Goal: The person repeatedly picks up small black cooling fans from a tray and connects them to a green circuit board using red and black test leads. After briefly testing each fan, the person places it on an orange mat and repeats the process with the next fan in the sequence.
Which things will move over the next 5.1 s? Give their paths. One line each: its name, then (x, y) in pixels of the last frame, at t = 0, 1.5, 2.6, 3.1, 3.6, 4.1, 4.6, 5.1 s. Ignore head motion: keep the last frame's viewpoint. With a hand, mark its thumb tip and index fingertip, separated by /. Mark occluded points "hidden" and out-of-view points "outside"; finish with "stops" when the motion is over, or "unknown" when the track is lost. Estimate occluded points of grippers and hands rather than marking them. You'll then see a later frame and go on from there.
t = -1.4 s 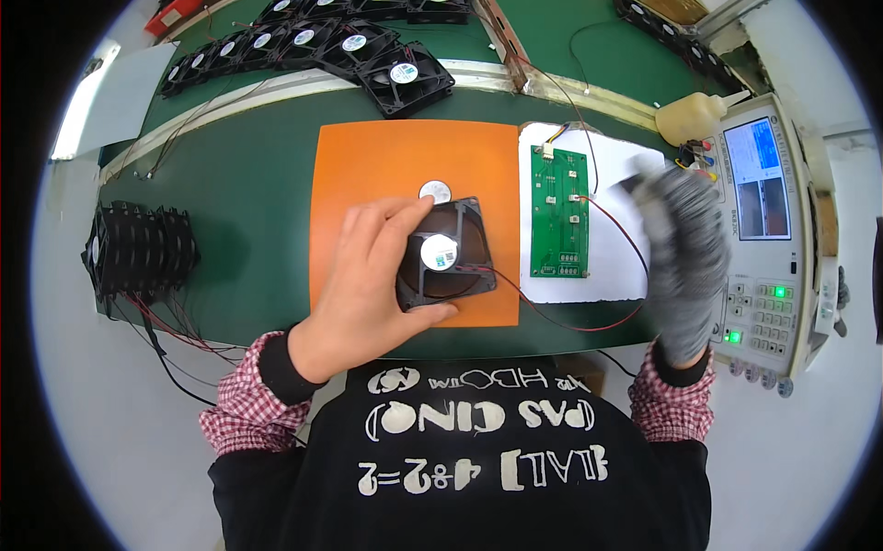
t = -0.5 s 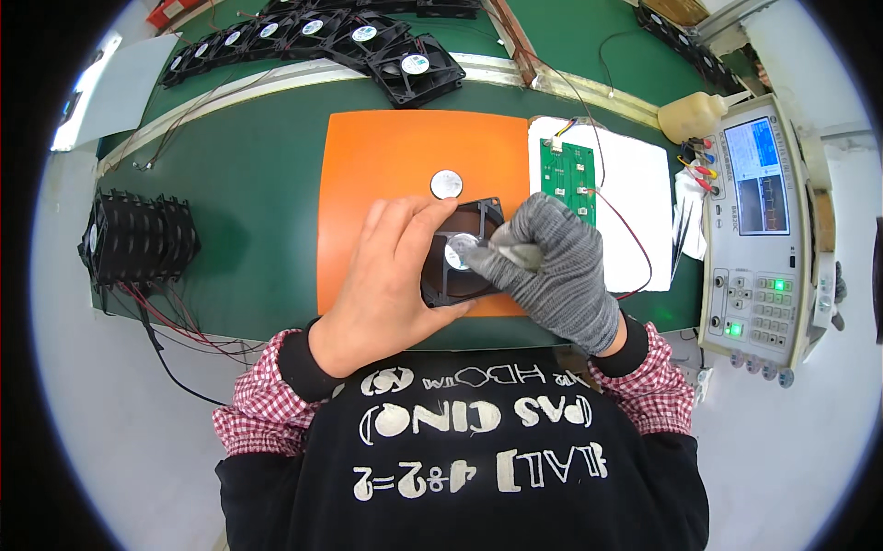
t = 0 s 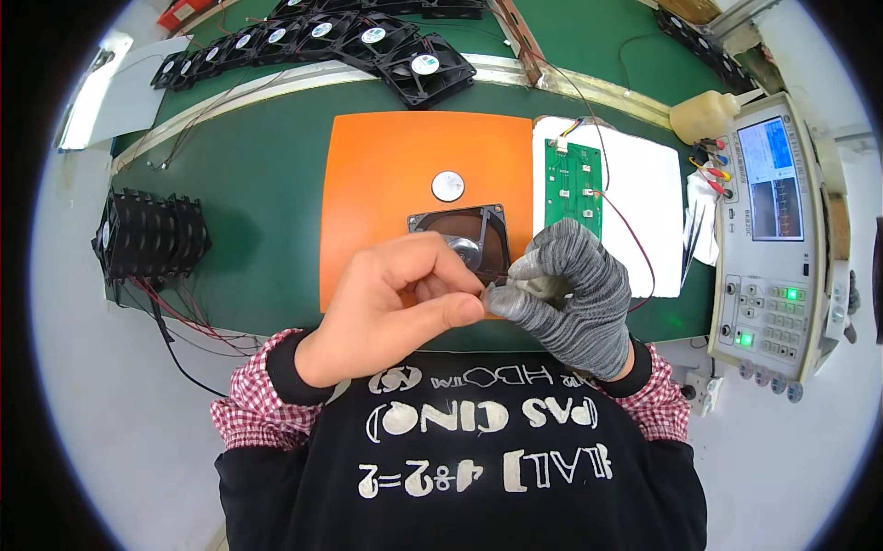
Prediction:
black cooling fan: (459, 244) (462, 261) (471, 264) (567, 250) (633, 25) (667, 7) stops
black cooling fan: (426, 70) (426, 70) (426, 70) (426, 70) (452, 116) (485, 180) (253, 51) (474, 183)
blade with cream taped handle: (535, 285) (513, 263) (708, 174) (694, 194) stops
left hand: (470, 298)/(466, 295) (456, 312)/(455, 213) (455, 324)/(468, 248) (393, 438)/(474, 246) (557, 91)/(546, 9) (440, 258)/(451, 249) (259, 134)/(247, 127) (470, 243)/(485, 131)
right hand: (489, 301)/(527, 274) (497, 273)/(507, 254) (682, 193)/(686, 178) (586, 200)/(588, 187) (599, 191)/(602, 180) (566, 240)/(563, 163) (614, 190)/(608, 176) (578, 209)/(584, 195)

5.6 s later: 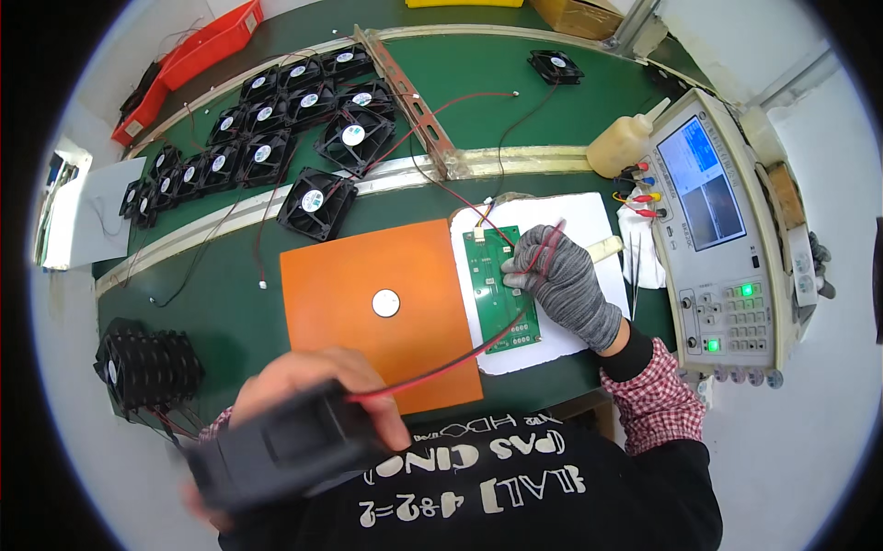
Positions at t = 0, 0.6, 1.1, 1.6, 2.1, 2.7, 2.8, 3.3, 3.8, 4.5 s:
black cooling fan: (290, 452) (582, 77) stops
black cooling fan: (316, 204) (307, 203) (225, 233) (388, 306) (419, 444) (377, 465) (545, 311) (566, 66) stops
black cooling fan: (355, 139) (355, 139) (355, 139) (355, 139) (355, 139) (355, 139) (355, 139) (465, 338) (328, 280) (402, 311)
left hand: (350, 502)/(380, 385) (317, 218)/(289, 166) (231, 244)/(212, 188) (405, 327)/(380, 253) (413, 429)/(406, 376) (365, 402)/(317, 359) (447, 268)/(447, 185) (447, 376)/(490, 284) (338, 303)/(309, 209) (412, 351)/(403, 260)
right hand: (509, 283)/(508, 269) (539, 246)/(552, 219) (527, 282)/(509, 256) (512, 273)/(506, 259) (503, 281)/(497, 269) (507, 279)/(508, 270) (514, 274)/(514, 265) (501, 317)/(492, 271) (511, 278)/(510, 267) (503, 282)/(506, 267)

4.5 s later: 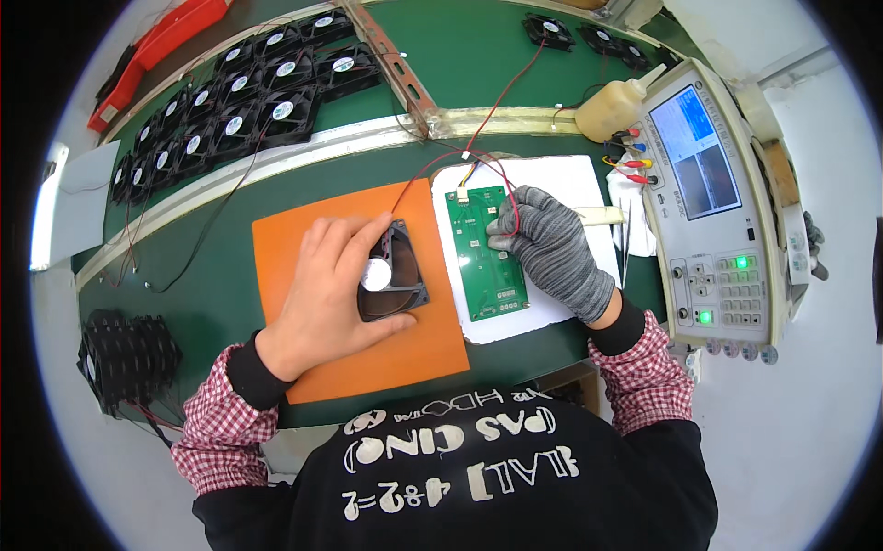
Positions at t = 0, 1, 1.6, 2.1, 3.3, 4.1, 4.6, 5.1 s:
black cooling fan: (386, 273) (484, 18) (572, 25) stops
black cooling fan: (346, 69) hidden (365, 81) (410, 310) (387, 281) (544, 116) (519, 7) (519, 7)
black cooling fan: (286, 116) (286, 116) (286, 116) (286, 116) (286, 116) (286, 116) (342, 216) (250, 197)
blade with cream taped handle: (596, 216) (577, 215) (776, 150) hidden hidden hidden hidden hidden
left hand: (396, 317)/(388, 218) (393, 74)/(391, 23) (355, 92)/(347, 90) (350, 368)/(362, 367) (398, 326)/(387, 225) (473, 162)/(455, 45) (337, 259)/(355, 184) (276, 228)/(260, 146)
right hand: (493, 245)/(496, 229) (593, 209)/(588, 183) (767, 178)/(773, 151) (490, 345)/(458, 258) (513, 250)/(489, 229) (514, 229)/(512, 220) (506, 256)/(496, 211) (522, 229)/(514, 215)

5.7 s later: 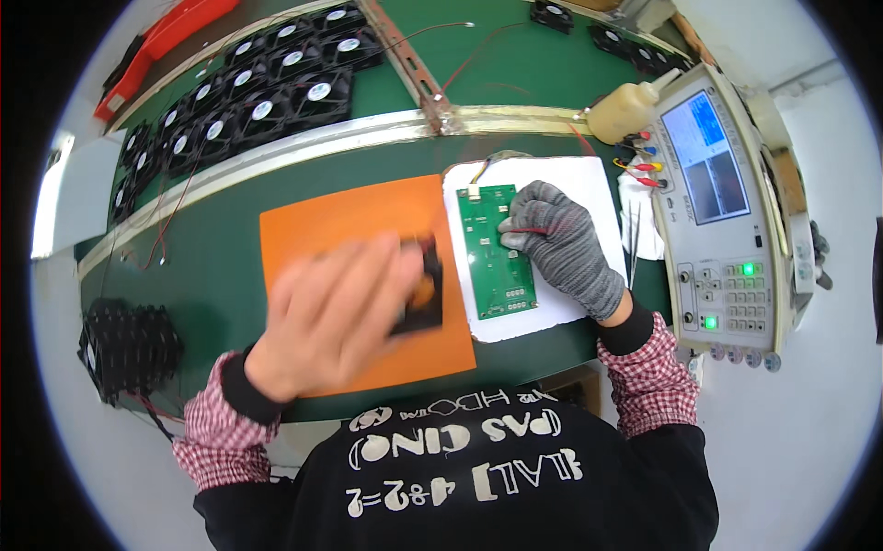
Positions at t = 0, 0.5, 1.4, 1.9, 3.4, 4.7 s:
black cooling fan: (407, 287) (379, 446) (546, 15) (546, 15) (546, 15) hidden
black cooling fan: (320, 96) (320, 96) (342, 214) (389, 268) (594, 18) (594, 18)
black cooling fan: (263, 114) (263, 114) (263, 114) (263, 114) hidden (397, 260)
left hand: (400, 328)/(394, 271) (395, 433)/(377, 334) (327, 281)/(331, 277) (391, 316)/(379, 245) (327, 96)/(301, 73) (403, 305)/(396, 207)
right hand: (504, 242)/(507, 228) (502, 242)/(506, 230) (521, 257)/(498, 238) (511, 235)/(505, 217) (524, 220)/(530, 203) (506, 242)/(510, 228)

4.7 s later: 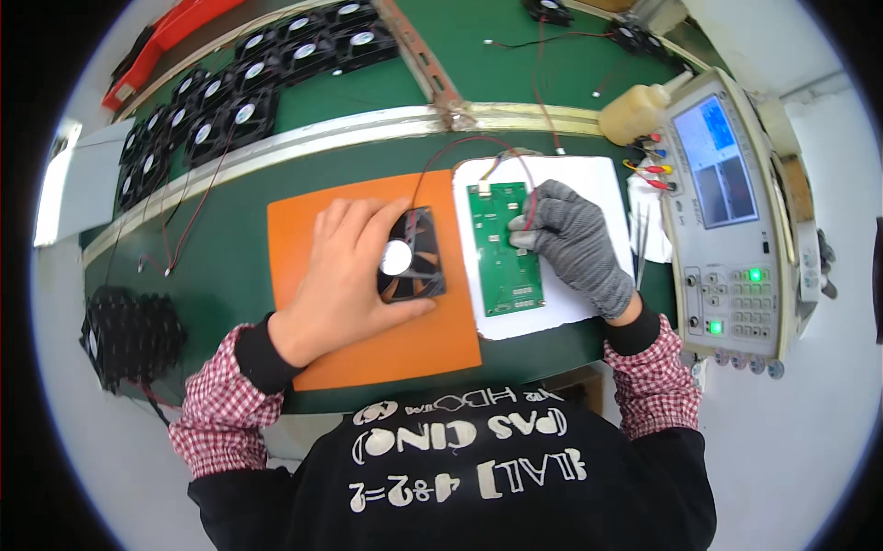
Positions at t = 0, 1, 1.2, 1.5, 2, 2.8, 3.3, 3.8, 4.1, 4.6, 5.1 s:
black cooling fan: (407, 256) (532, 228) (521, 21) (563, 5) stops
black cooling fan: (364, 44) (364, 44) (378, 50) (403, 61) (210, 125) (398, 251) (282, 384) (501, 282) (552, 14) stops
black cooling fan: hidden hidden hidden hidden (330, 86) (330, 86) (330, 86) (330, 86) (331, 89) (267, 49) (388, 260)
left hand: (410, 301)/(406, 203) (480, 297)/(460, 120) (426, 44)/outside (385, 98)/(379, 95) (222, 196)/(226, 172) (407, 300)/(397, 202) (356, 468)/(395, 361) (484, 282)/(513, 193) (348, 105)/(339, 88) (283, 136)/(264, 135) (393, 278)/(377, 213)
right hand: (516, 241)/(520, 227) (510, 241)/(519, 229) (518, 226)/(525, 214) (544, 209)/(560, 167) (538, 222)/(533, 205) (517, 242)/(523, 224) (511, 240)/(527, 228) (514, 237)/(519, 225) (522, 220)/(534, 196) (491, 408)/(479, 393) (527, 225)/(522, 206)

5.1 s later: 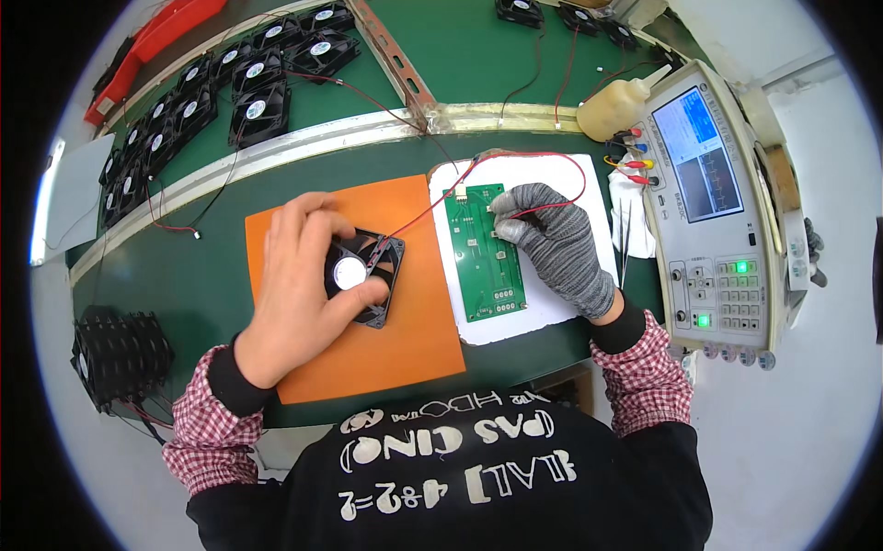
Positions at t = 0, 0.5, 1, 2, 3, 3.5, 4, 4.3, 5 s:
black cooling fan: (362, 275) (375, 275) (369, 277) (326, 492) (528, 3) stops
black cooling fan: (258, 114) (258, 114) (258, 114) (258, 114) (220, 103) (356, 271) (366, 270) (366, 278) (311, 490)
left hand: (369, 292)/(348, 227) (384, 328)/(386, 215) (386, 330)/(377, 214) (343, 518)/(338, 388) (215, 163)/(196, 179) (364, 288)/(349, 231) (383, 315)/(375, 214) (380, 318)/(370, 231) outside/(345, 433)
right hand: (503, 228)/(497, 209) (498, 234)/(489, 216) (493, 244)/(502, 225) (488, 248)/(507, 232) (460, 409)/(448, 396) (497, 237)/(491, 227) (500, 245)/(487, 236) (494, 242)/(484, 235) (497, 244)/(491, 229)

